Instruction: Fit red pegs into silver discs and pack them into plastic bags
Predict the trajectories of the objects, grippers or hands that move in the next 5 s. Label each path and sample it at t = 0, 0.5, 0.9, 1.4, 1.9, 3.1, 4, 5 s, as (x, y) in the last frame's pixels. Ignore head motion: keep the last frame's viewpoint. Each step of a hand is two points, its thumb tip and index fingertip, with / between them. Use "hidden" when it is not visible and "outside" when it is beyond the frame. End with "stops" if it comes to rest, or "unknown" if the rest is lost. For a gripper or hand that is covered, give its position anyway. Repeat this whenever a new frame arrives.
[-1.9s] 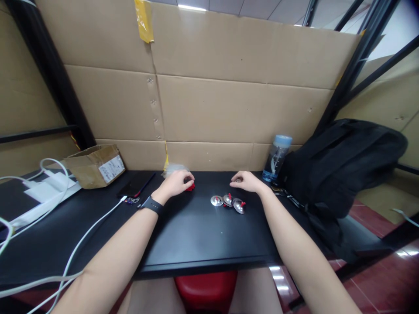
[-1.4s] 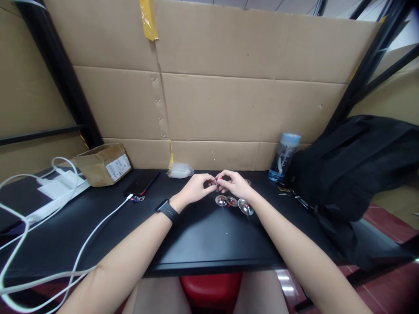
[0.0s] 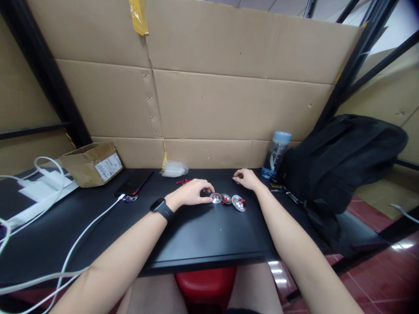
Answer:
silver disc: (215, 198) (217, 198) (215, 196) (214, 180) (213, 174) (238, 181) hidden hidden
red peg: (215, 199) (216, 197) (215, 192) (214, 179) (209, 175) hidden hidden hidden
left hand: (211, 199)/(213, 194) (216, 201)/(219, 193) (214, 192)/(215, 193) (208, 178)/(212, 177) (203, 173)/(202, 167) (175, 182)/(176, 184) (189, 176)/(189, 178) (212, 185)/(212, 187)
right hand: (235, 178)/(234, 177) (239, 184)/(241, 181) (223, 187)/(224, 183) (209, 184)/(218, 180) (213, 172)/(214, 165) (238, 182)/(237, 179) (230, 194)/(230, 190) (213, 181)/(218, 178)

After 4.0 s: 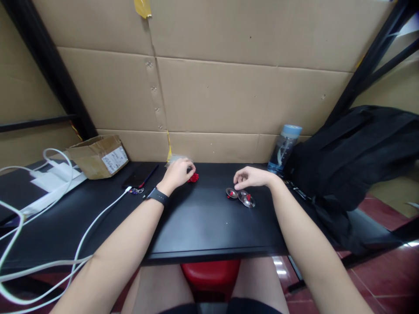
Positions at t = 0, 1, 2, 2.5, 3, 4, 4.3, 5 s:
silver disc: (232, 193) (232, 193) (232, 193) (232, 193) (232, 193) (232, 193) (232, 193) (219, 169)
silver disc: hidden (219, 177) (240, 166) (243, 174) (244, 174) (245, 173) (245, 174) hidden
red peg: (231, 194) (231, 194) (231, 194) (231, 194) (231, 194) (231, 194) (231, 194) (221, 164)
left hand: (194, 170)/(194, 172) (218, 179)/(217, 181) (197, 174)/(198, 174) (194, 177)/(195, 176) (202, 182)/(203, 183) (197, 183)/(202, 178) (197, 181)/(202, 177) (208, 179)/(212, 178)
right hand: (236, 188)/(236, 184) (219, 175)/(224, 172) (239, 173)/(237, 163) (243, 178)/(243, 172) (243, 177)/(242, 172) (244, 178)/(242, 170) (244, 176)/(243, 168) (220, 173)/(226, 170)

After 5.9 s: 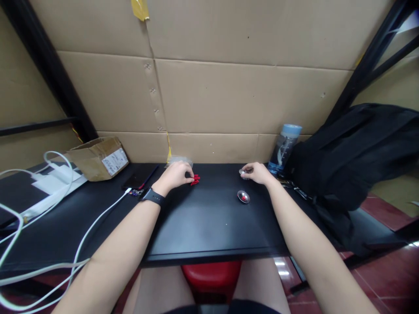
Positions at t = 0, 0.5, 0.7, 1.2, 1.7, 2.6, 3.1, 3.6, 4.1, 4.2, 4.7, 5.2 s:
silver disc: (244, 196) (244, 196) (242, 197) (221, 182) (218, 176) (245, 175) (244, 175) (245, 175) (245, 174) (244, 175) (244, 173) (245, 171)
red peg: (244, 198) (244, 198) (238, 193) (222, 180) (218, 177) (193, 178) (197, 179) hidden hidden hidden hidden hidden
left hand: (193, 178)/(192, 178) (195, 179)/(193, 179) (196, 174)/(195, 175) (217, 182)/(218, 180) (217, 181)/(216, 181) (192, 178)/(191, 179) (197, 184)/(194, 183) (194, 181)/(193, 182) (193, 177)/(192, 179) (193, 176)/(192, 179) (188, 167)/(188, 168) (187, 168)/(189, 169)
right hand: (242, 176)/(242, 172) (243, 176)/(243, 171) (242, 196)/(238, 187) (218, 174)/(226, 178) (216, 184)/(221, 179) (242, 176)/(245, 172) (244, 180)/(244, 172) (245, 180)/(243, 173) (245, 180)/(243, 173) (245, 180)/(243, 173) (244, 179)/(244, 170) (245, 175)/(247, 167)

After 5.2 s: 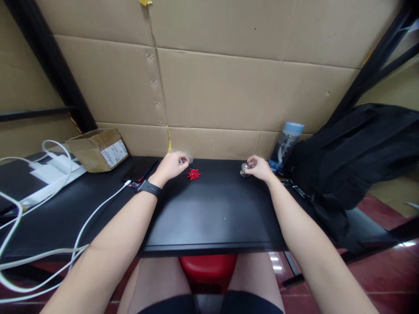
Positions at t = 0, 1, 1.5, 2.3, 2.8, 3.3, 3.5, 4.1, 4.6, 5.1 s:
left hand: (187, 163)/(188, 163) (187, 164)/(189, 164) (187, 164)/(189, 165) (188, 164)/(189, 165) (184, 163)/(186, 163) (182, 174)/(181, 170) (184, 180)/(182, 173) (184, 186)/(182, 176) (186, 180)/(185, 169) (195, 169)/(194, 163)
right hand: (244, 172)/(247, 164) (245, 171)/(247, 164) (244, 173)/(247, 165) (244, 176)/(245, 170) (242, 177)/(244, 168) (244, 180)/(252, 171) (244, 183)/(253, 175) unknown

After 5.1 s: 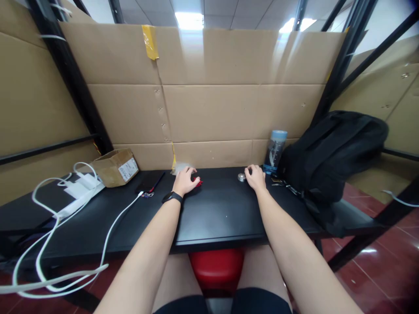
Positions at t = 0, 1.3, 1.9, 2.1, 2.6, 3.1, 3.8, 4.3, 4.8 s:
silver disc: (242, 177) (242, 176) (240, 173) (224, 171) (215, 174) (216, 176) (224, 189) stops
silver disc: hidden hidden hidden hidden (242, 177) (242, 177) (241, 177) (241, 177) (234, 170)
red peg: hidden (200, 173) (205, 174) (208, 174) (213, 173) (215, 176) (225, 187) stops
left hand: (198, 177)/(197, 172) (198, 174)/(199, 173) (206, 174)/(207, 175) (209, 173)/(210, 175) (212, 175)/(214, 174) (211, 174)/(212, 173) (196, 178)/(196, 178) (195, 177)/(196, 178) (205, 174)/(207, 174)
right hand: (247, 168)/(246, 170) (241, 179)/(241, 173) (238, 176)/(239, 169) (223, 177)/(225, 168) (213, 180)/(215, 172) (218, 177)/(218, 180) (227, 180)/(228, 183) (240, 176)/(241, 175) (233, 172)/(236, 170)

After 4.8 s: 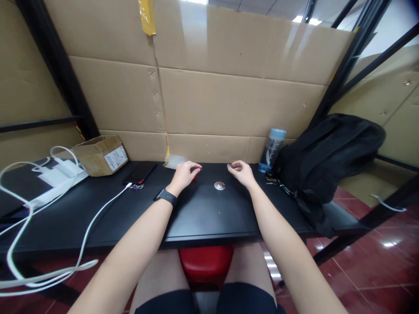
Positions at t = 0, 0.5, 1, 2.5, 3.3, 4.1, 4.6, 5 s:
silver disc: (219, 186) (219, 186) (219, 186) (219, 185) (212, 177) (218, 174) (228, 168) (230, 168)
silver disc: (230, 167) (212, 167) (211, 166) (209, 181) (210, 176) (217, 174) (228, 168) (230, 168)
red peg: (198, 169) (209, 168) (210, 167) (211, 178) (209, 175) (214, 177) (224, 170) hidden
small clear plastic bag: hidden hidden hidden hidden hidden (173, 162) (211, 183) (223, 182)
left hand: (200, 169)/(202, 169) (210, 169)/(210, 169) (211, 168)/(211, 169) (210, 179)/(210, 179) (210, 175)/(211, 176) (176, 167)/(176, 162) (208, 180)/(212, 170) (215, 190)/(221, 189)
right hand: (229, 169)/(232, 166) (211, 174)/(214, 167) (211, 175)/(215, 169) (221, 185)/(221, 185) (214, 174)/(213, 170) (216, 176)/(217, 169) (225, 167)/(228, 164) (227, 166)/(230, 163)

